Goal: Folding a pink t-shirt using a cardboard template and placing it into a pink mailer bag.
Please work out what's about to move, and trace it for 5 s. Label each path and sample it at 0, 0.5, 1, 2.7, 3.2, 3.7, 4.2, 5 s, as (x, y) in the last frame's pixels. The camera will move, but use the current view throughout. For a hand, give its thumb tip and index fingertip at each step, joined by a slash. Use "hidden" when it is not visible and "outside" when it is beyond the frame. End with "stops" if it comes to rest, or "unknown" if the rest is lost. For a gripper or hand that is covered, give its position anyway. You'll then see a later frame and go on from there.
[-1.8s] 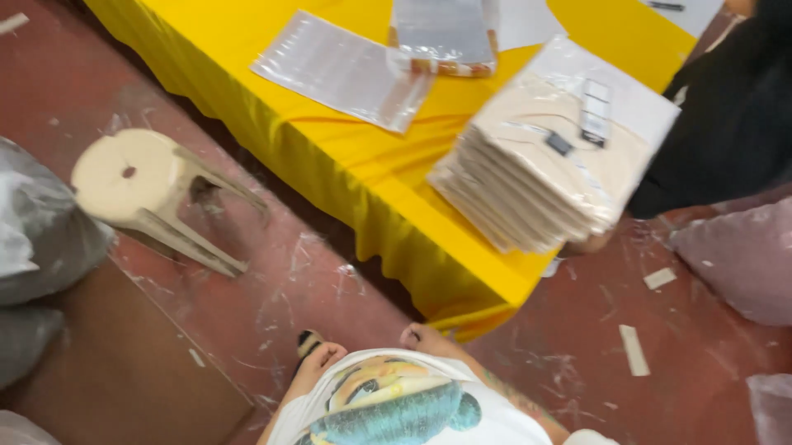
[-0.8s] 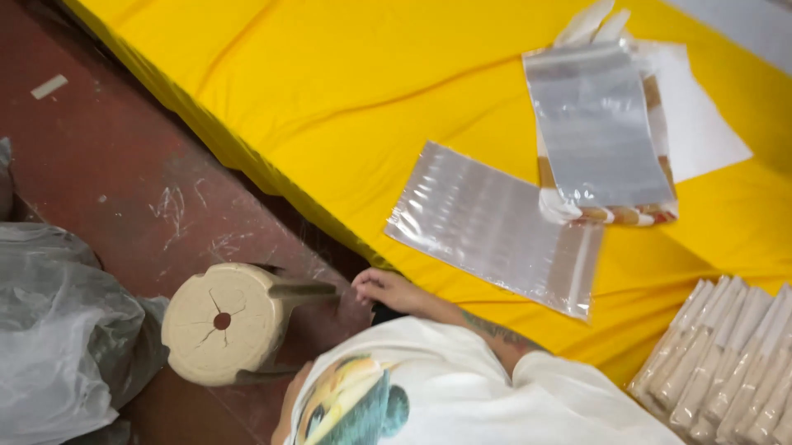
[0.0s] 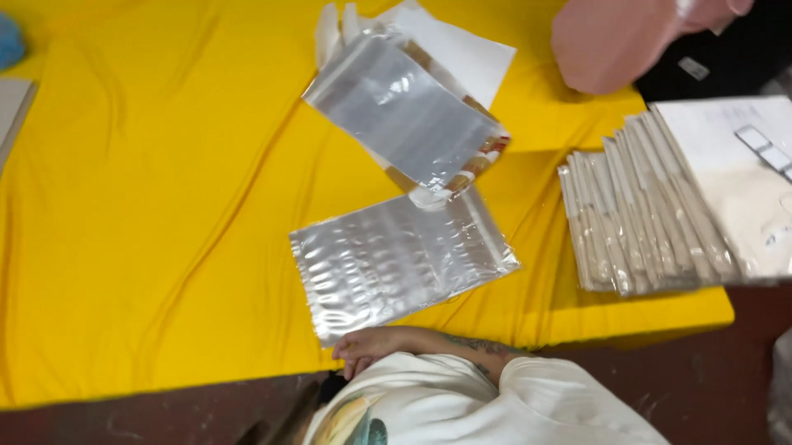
pink t-shirt: (625, 40) (625, 40) (625, 40) (35, 198) (107, 264) (124, 266) (119, 274) (96, 263)
right hand: (340, 353)/(336, 358) (313, 349)/(316, 346) (441, 146)/(436, 145) (234, 114)/(227, 79) (225, 247)/(224, 241) (188, 297)/(199, 293) (280, 234)/(282, 234) (389, 350)/(412, 345)

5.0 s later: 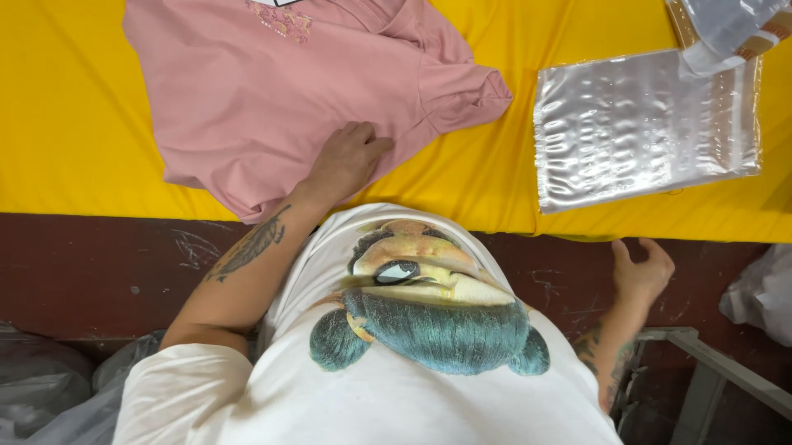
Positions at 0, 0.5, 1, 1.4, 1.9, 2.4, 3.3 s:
pink t-shirt: (297, 87) (307, 96) (296, 84) (306, 87) (281, 90) (286, 95) (278, 103)
left hand: (379, 154)/(391, 146) (205, 246)/(208, 243) (223, 175)/(225, 172) (234, 172)/(218, 171) (71, 153)/(97, 161) (183, 208)/(196, 196) (153, 214)/(151, 209)
right hand: (617, 242)/(639, 241) (505, 118)/(523, 91) (475, 111)/(479, 105) (478, 125)/(479, 108) (534, 84)/(528, 90) (451, 166)/(459, 140) (514, 113)/(505, 117)

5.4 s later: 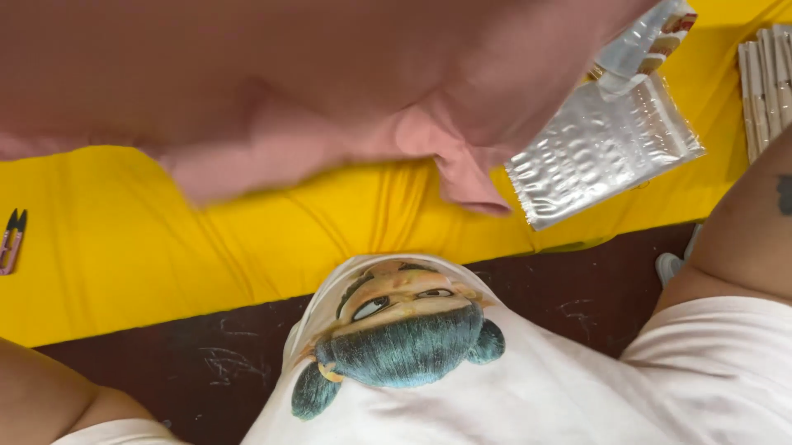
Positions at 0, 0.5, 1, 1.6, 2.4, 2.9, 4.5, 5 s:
pink t-shirt: hidden hidden (355, 68) (365, 78) (349, 155) (351, 150) (336, 126) (336, 126)

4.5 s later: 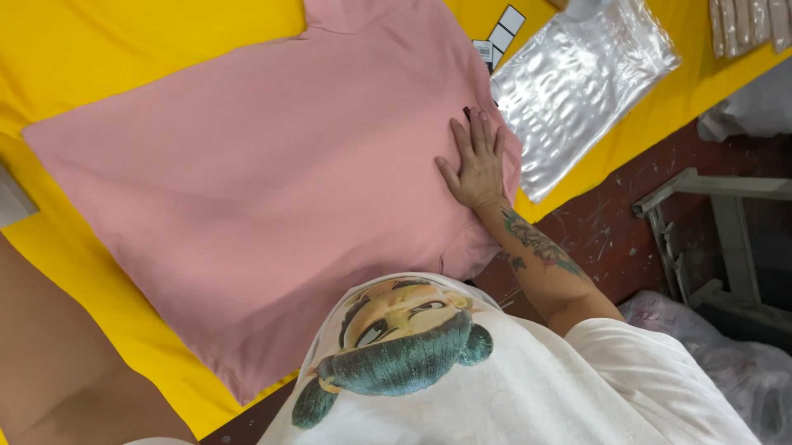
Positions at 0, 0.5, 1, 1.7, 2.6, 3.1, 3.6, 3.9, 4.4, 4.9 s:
pink t-shirt: (291, 185) (291, 185) (291, 185) (291, 185) (291, 185) (291, 185) (315, 177) (329, 141) (302, 133) (323, 167)
cardboard template sheet: (12, 198) hidden hidden (396, 201) (460, 124) (450, 128) (446, 135) stops
right hand: (435, 159)/(452, 118) (433, 157)/(451, 116) (435, 156)/(451, 130) (438, 187)/(429, 172) (439, 147)/(451, 110) (430, 142)/(434, 101) (427, 142)/(433, 101) (438, 144)/(440, 104) (433, 152)/(435, 113) (432, 154)/(434, 112)

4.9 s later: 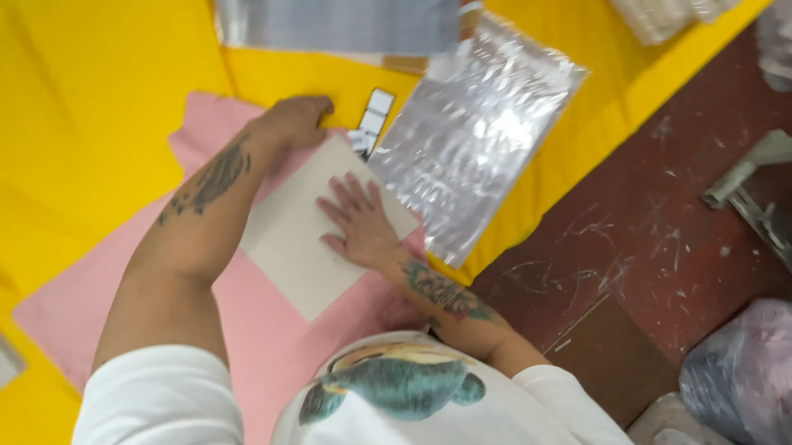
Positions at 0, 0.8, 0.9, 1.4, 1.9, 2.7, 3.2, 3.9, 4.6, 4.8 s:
pink t-shirt: (241, 272) (237, 283) (238, 287) (198, 255) (229, 263) (250, 316) (279, 314) (270, 323) (263, 325) (264, 325)
left hand: (323, 129)/(333, 111) (336, 129)/(327, 124) (337, 149)/(323, 141) (323, 142)/(323, 138) (211, 134)/(168, 123) (344, 278)/(350, 269) (118, 364)/(123, 358) (105, 415)/(105, 412) (310, 285)/(315, 274) (321, 288)/(320, 274)
right hand: (322, 240)/(318, 201) (316, 231)/(312, 192) (315, 231)/(311, 191) (315, 235)/(311, 192) (314, 239)/(308, 194) (326, 227)/(326, 197) (335, 217)/(324, 202) (316, 232)/(322, 205) (329, 190)/(346, 186) (335, 186)/(350, 185)

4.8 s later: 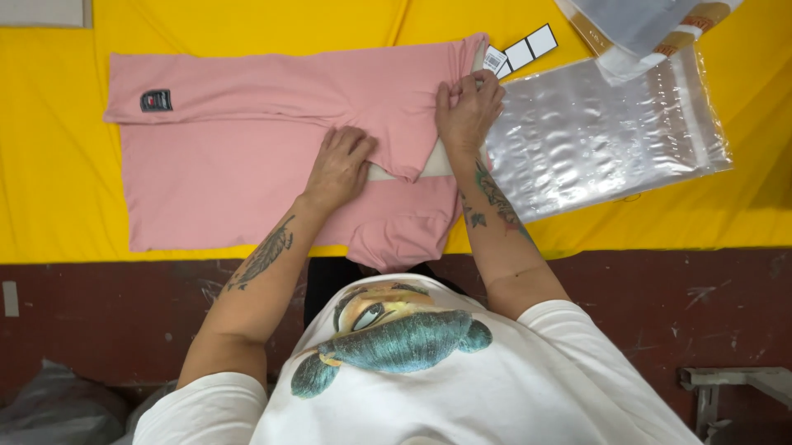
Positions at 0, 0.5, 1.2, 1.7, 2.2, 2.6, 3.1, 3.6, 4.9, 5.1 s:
pink t-shirt: (291, 151) (304, 148) (300, 168) (295, 158) (293, 150) (289, 146) (288, 149) (298, 164) (290, 121) (293, 119)
left hand: (363, 157)/(372, 144) (405, 163)/(416, 161) (343, 143)/(349, 135) (331, 139)/(337, 136) (220, 142)/(228, 133) (171, 87)/(156, 66) (291, 183)/(299, 161) (378, 247)/(389, 244) (120, 128)/(116, 128) (128, 150)/(126, 145)
right hand: (444, 84)/(456, 93) (444, 93)/(453, 86) (395, 147)/(406, 139) (353, 159)/(368, 127) (337, 143)/(345, 136) (337, 146)/(343, 127) (400, 134)/(407, 109) (419, 134)/(421, 131) (436, 91)/(448, 98) (442, 92)/(455, 97)

